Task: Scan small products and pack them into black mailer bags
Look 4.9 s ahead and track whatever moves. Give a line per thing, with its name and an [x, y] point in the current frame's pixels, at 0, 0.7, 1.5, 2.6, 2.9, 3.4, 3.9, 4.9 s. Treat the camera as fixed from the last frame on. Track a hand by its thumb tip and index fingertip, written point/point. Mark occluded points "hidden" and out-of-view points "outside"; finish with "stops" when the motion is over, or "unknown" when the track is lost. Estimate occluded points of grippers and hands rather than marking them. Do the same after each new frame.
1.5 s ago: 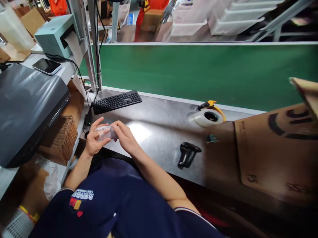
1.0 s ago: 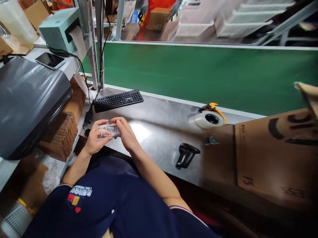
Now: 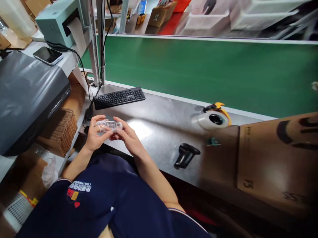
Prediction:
right hand: [114, 127]/[111, 117] [110, 129]/[107, 117] [116, 130]/[117, 129] [115, 126]/[117, 127] [115, 128]/[115, 125] [115, 134]/[116, 129] [115, 134]/[118, 133] [116, 134]/[117, 134]

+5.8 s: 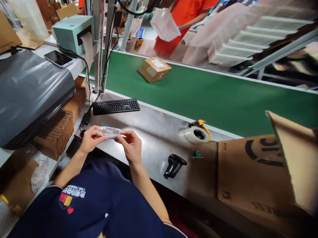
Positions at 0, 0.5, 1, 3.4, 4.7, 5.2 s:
small plastic-wrapped product with barcode label: [109, 132] [104, 127] [94, 126] [96, 130] [97, 130] [110, 122]
black computer mouse: [83, 134] [83, 134] [89, 141] hidden hidden hidden
left hand: [108, 137]/[104, 138] [102, 129]/[95, 132] [92, 127]/[87, 127] [94, 130]/[91, 130] [93, 130]/[91, 130] [108, 125]/[103, 121]
right hand: [116, 135]/[120, 134] [114, 130]/[118, 128] [87, 143]/[87, 137] unknown

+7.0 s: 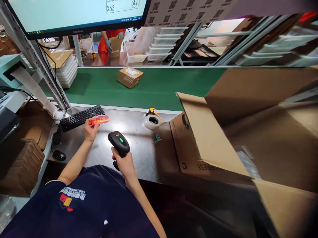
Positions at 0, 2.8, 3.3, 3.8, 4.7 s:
small plastic-wrapped product with barcode label: [99, 120] [113, 132] [118, 139] [117, 146] [113, 131]
black handheld barcode scanner: [118, 145] [131, 136] [133, 141] [130, 144] [124, 135]
left hand: [98, 122]/[94, 121] [113, 133]/[108, 124] [122, 135]/[118, 137] [121, 141]/[117, 145] [114, 129]/[110, 134]
right hand: [110, 146]/[113, 148] [129, 134]/[122, 132] [130, 141]/[124, 136] [125, 144]/[123, 145] [120, 140]/[123, 137]

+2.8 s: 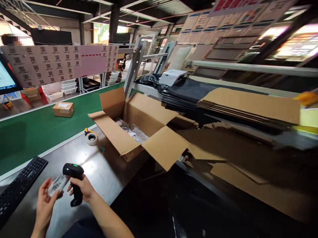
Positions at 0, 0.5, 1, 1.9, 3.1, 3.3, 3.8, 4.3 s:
small plastic-wrapped product with barcode label: [58, 185] [66, 189] [68, 201] [57, 185] [51, 183] [52, 183] [50, 186] [55, 181]
black handheld barcode scanner: [74, 177] [79, 180] [77, 185] [68, 179] [69, 197] [69, 197] [67, 201] [65, 199]
left hand: [58, 187]/[50, 178] [67, 182]/[67, 185] [67, 192]/[69, 198] [57, 182]/[56, 190] [51, 180]/[51, 183] [50, 181]/[51, 183] [49, 184]/[51, 184] [55, 181]/[53, 182]
right hand: [70, 179]/[66, 177] [74, 185]/[70, 180] [72, 192]/[74, 191] [68, 190]/[71, 182] [71, 204]/[74, 201] [70, 204]/[74, 200] [74, 208]/[72, 202] [67, 212]/[68, 200]

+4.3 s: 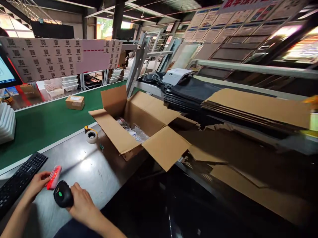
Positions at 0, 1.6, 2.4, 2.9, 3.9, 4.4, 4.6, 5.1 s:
small plastic-wrapped product with barcode label: [54, 177] [51, 183] [47, 186] [19, 216] [39, 221] stops
black handheld barcode scanner: [64, 195] [66, 185] [62, 188] hidden [54, 196] stops
left hand: [54, 177]/[52, 178] [46, 185]/[50, 179] [36, 194]/[39, 193] [8, 227]/outside outside outside unknown
right hand: [65, 208]/[67, 196] [61, 192]/[66, 186] [57, 196]/[58, 188] unknown

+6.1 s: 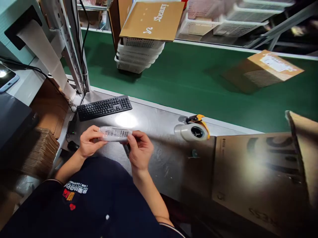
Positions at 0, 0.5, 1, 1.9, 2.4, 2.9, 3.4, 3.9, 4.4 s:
small plastic-wrapped product with barcode label: [115, 134] [116, 139] [117, 140] [116, 131] [116, 136] [118, 141] [116, 136] [112, 135] [118, 131]
left hand: [108, 142]/[105, 137] [109, 148]/[109, 142] [108, 153]/[105, 139] [112, 140]/[109, 129] [115, 144]/[108, 141] [116, 151]/[114, 148] [116, 145]/[118, 140] [111, 143]/[112, 139] [107, 129]/[104, 128]
right hand: [128, 134]/[129, 134] [131, 140]/[131, 141] [132, 143]/[133, 143] [125, 137]/[132, 135] [123, 143]/[130, 137] [122, 147]/[123, 146] [118, 144]/[122, 137] [126, 136]/[127, 135] [129, 133]/[131, 133]

